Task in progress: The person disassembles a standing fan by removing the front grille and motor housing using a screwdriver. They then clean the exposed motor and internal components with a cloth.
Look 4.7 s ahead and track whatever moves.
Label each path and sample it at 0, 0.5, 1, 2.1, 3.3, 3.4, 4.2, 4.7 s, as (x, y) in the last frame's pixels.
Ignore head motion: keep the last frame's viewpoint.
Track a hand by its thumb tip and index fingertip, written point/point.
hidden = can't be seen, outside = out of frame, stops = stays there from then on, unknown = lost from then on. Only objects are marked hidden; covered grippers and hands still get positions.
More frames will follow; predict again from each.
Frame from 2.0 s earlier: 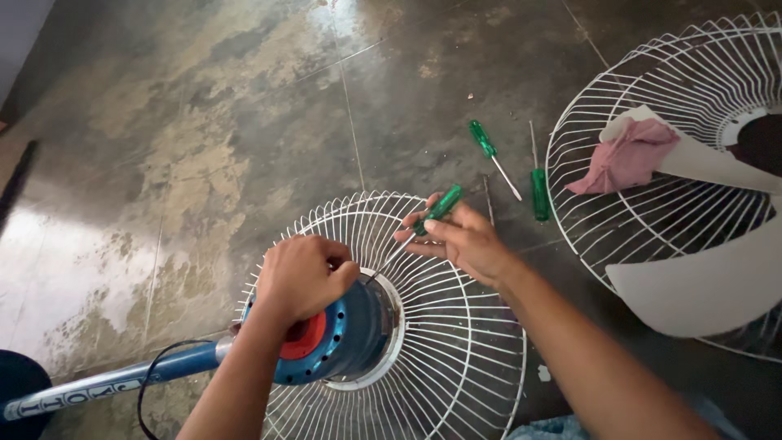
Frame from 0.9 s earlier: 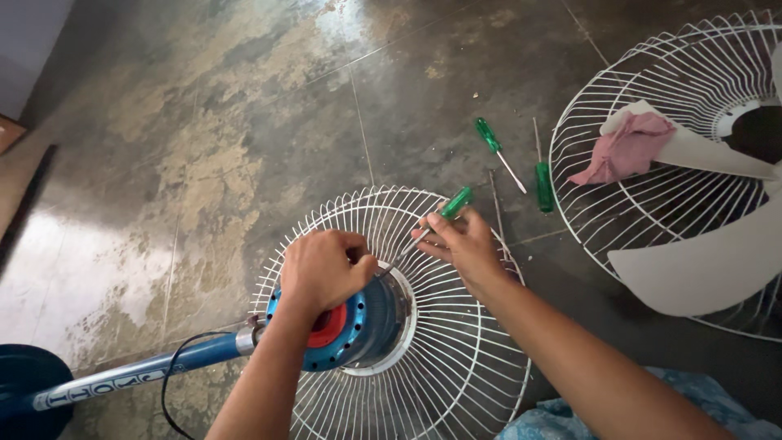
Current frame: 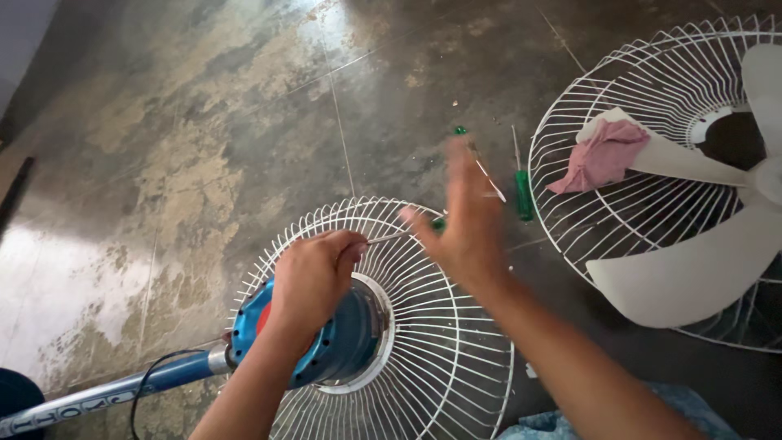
green-handled screwdriver: (425, 227) (459, 241) (453, 262) (445, 255) (442, 251) stops
left hand: (359, 245)/(363, 242) (353, 262)/(336, 275) (359, 264)/(336, 280) (355, 264)/(339, 279) (356, 266)/(340, 280) (357, 267)/(341, 279) (361, 266)/(344, 279) (367, 273)/(349, 284)
right hand: (411, 210)/(456, 148) (393, 268)/(380, 270) (372, 278)/(372, 274) (380, 280)/(377, 276) (380, 277)/(376, 280) (379, 276)/(378, 280) (375, 280)/(381, 279) (384, 285)/(376, 282)

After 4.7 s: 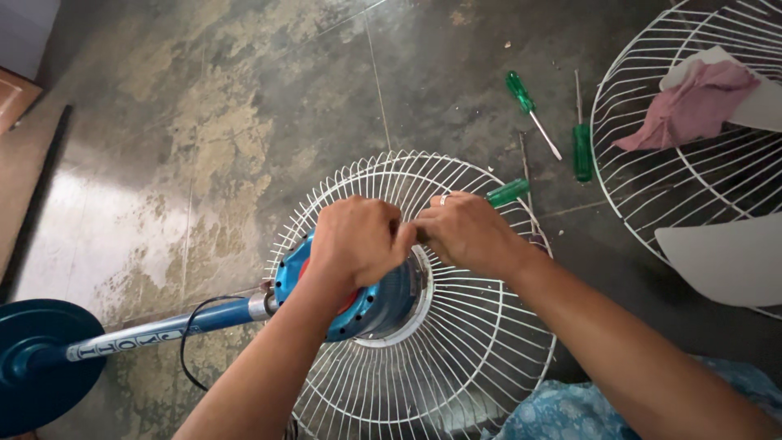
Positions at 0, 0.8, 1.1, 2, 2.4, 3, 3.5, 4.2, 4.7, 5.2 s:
green-handled screwdriver: (490, 199) (493, 202) (485, 203) (490, 198) (487, 202) (482, 192) (471, 186) (470, 183) (527, 176) (511, 179)
left hand: (409, 227)/(389, 237) (408, 229)/(391, 235) (408, 231)/(390, 234) (407, 229)/(390, 232) (408, 228)/(388, 232) (403, 227)/(387, 232) (403, 227)/(388, 230) (395, 210)/(403, 188) (425, 219)/(425, 200) (428, 224)/(438, 216)
right hand: (426, 240)/(417, 236) (421, 242)/(421, 236) (421, 243)/(423, 241) (419, 236)/(411, 226) (415, 240)/(421, 238) (424, 239)/(419, 233) (417, 241)/(411, 234) (413, 243)/(408, 235) (439, 222)/(443, 198) (483, 173)/(492, 167)

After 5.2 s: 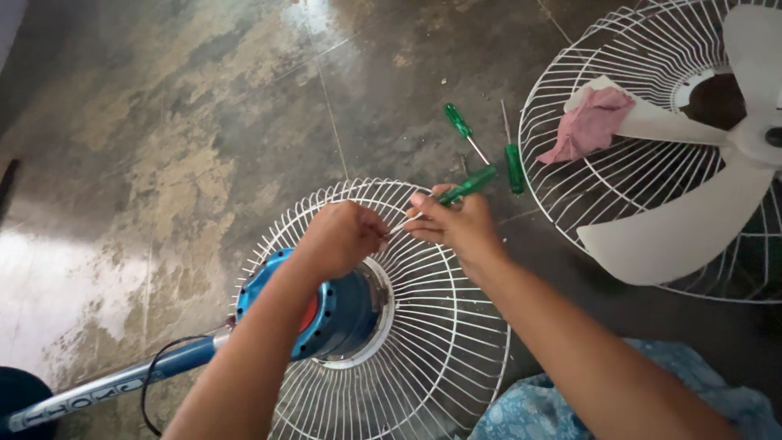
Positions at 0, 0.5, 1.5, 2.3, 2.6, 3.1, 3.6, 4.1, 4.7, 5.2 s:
green-handled screwdriver: (445, 199) (423, 205) (411, 211) stops
left hand: (376, 244)/(386, 237) (366, 252)/(369, 241) (348, 251)/(356, 248) (343, 236)/(351, 229) (341, 236)/(339, 241) (336, 232)/(347, 230) (338, 235)/(347, 229) (341, 236)/(350, 231) (341, 241)/(352, 231) (367, 251)/(370, 242)
right hand: (420, 195)/(429, 190) (420, 186)/(433, 186) (414, 195)/(424, 184) (408, 194)/(418, 194) (407, 193)/(414, 186) (413, 200)/(430, 173) (415, 201)/(423, 172) (414, 200)/(410, 184) (410, 208)/(416, 178) (408, 203)/(406, 185)

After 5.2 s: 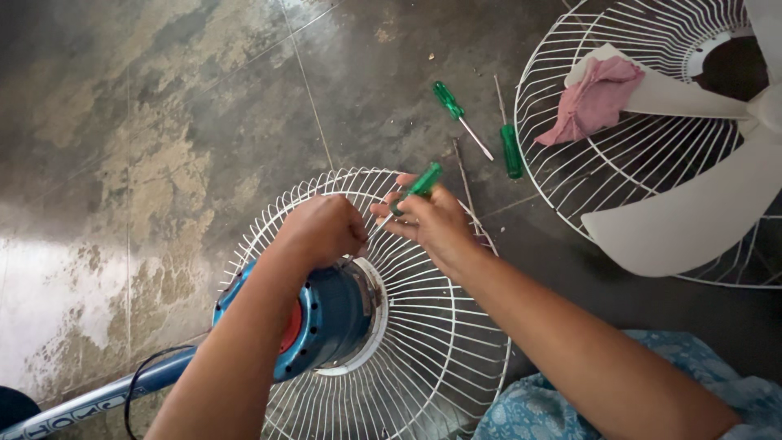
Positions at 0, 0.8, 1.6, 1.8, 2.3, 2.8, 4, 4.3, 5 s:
green-handled screwdriver: (404, 202) (407, 201) (407, 206) (410, 207) (381, 193) (282, 219) (289, 216) (299, 219) (292, 263)
left hand: (358, 252)/(361, 241) (366, 261)/(354, 243) (362, 249)/(377, 243) (366, 249)/(374, 241) (349, 217)/(355, 206) (266, 252)/(266, 247) (274, 253)/(274, 239) (273, 256)/(275, 239) (319, 364)/(262, 254)
right hand: (401, 199)/(398, 179) (420, 182)/(422, 157) (420, 188)/(432, 139) (413, 187)/(421, 157) (407, 171)/(406, 161) (345, 266)/(353, 270) (347, 266)/(354, 266) (347, 272)/(354, 265) (352, 267)/(358, 263)

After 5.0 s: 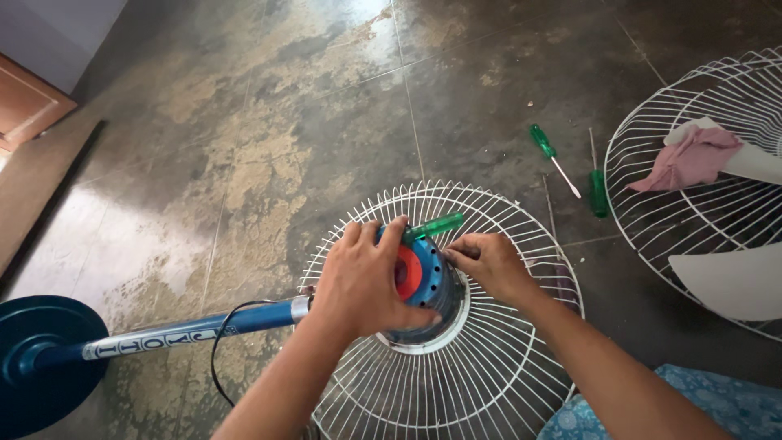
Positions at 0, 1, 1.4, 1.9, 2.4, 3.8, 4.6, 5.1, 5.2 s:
right hand: (448, 256)/(449, 255) (447, 254)/(446, 253) (452, 258)/(447, 252) (452, 260)/(445, 253) (446, 254)/(459, 237) (446, 257)/(445, 255) stops

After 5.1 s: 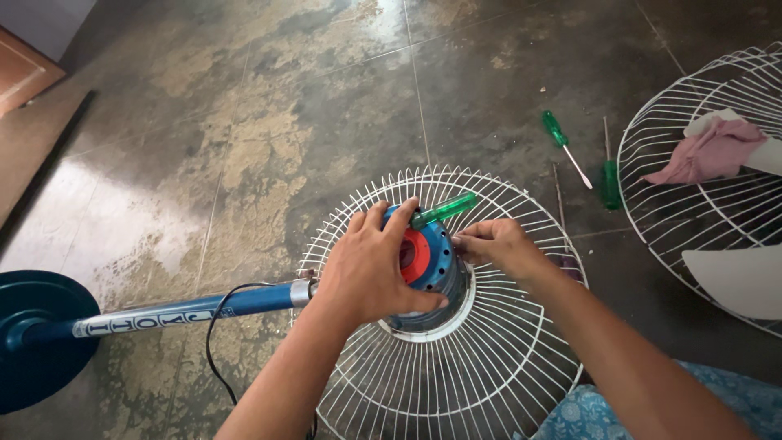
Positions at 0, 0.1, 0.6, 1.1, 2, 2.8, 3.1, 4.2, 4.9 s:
green-handled screwdriver: (433, 214) (433, 212) (433, 213) (432, 213) (433, 212) (520, 120) (536, 105) (510, 118) (517, 189)
small metal screw: (453, 238) (453, 237) (454, 236) (453, 233) (453, 234) (575, 124) (577, 126) hidden hidden
left hand: (438, 309)/(410, 197) (438, 308)/(408, 198) (438, 306)/(408, 199) (438, 307)/(409, 199) (438, 308)/(408, 197) (506, 124)/(486, 133) (519, 121)/(508, 121) (486, 130)/(479, 116) (399, 242)/(387, 204)
right hand: (455, 238)/(455, 243) (458, 241)/(455, 240) (458, 238)/(458, 245) (457, 234)/(459, 228) (459, 238)/(458, 225) (575, 126)/(584, 118) (579, 125)/(587, 119) (546, 120)/(542, 95) (552, 197)/(545, 154)

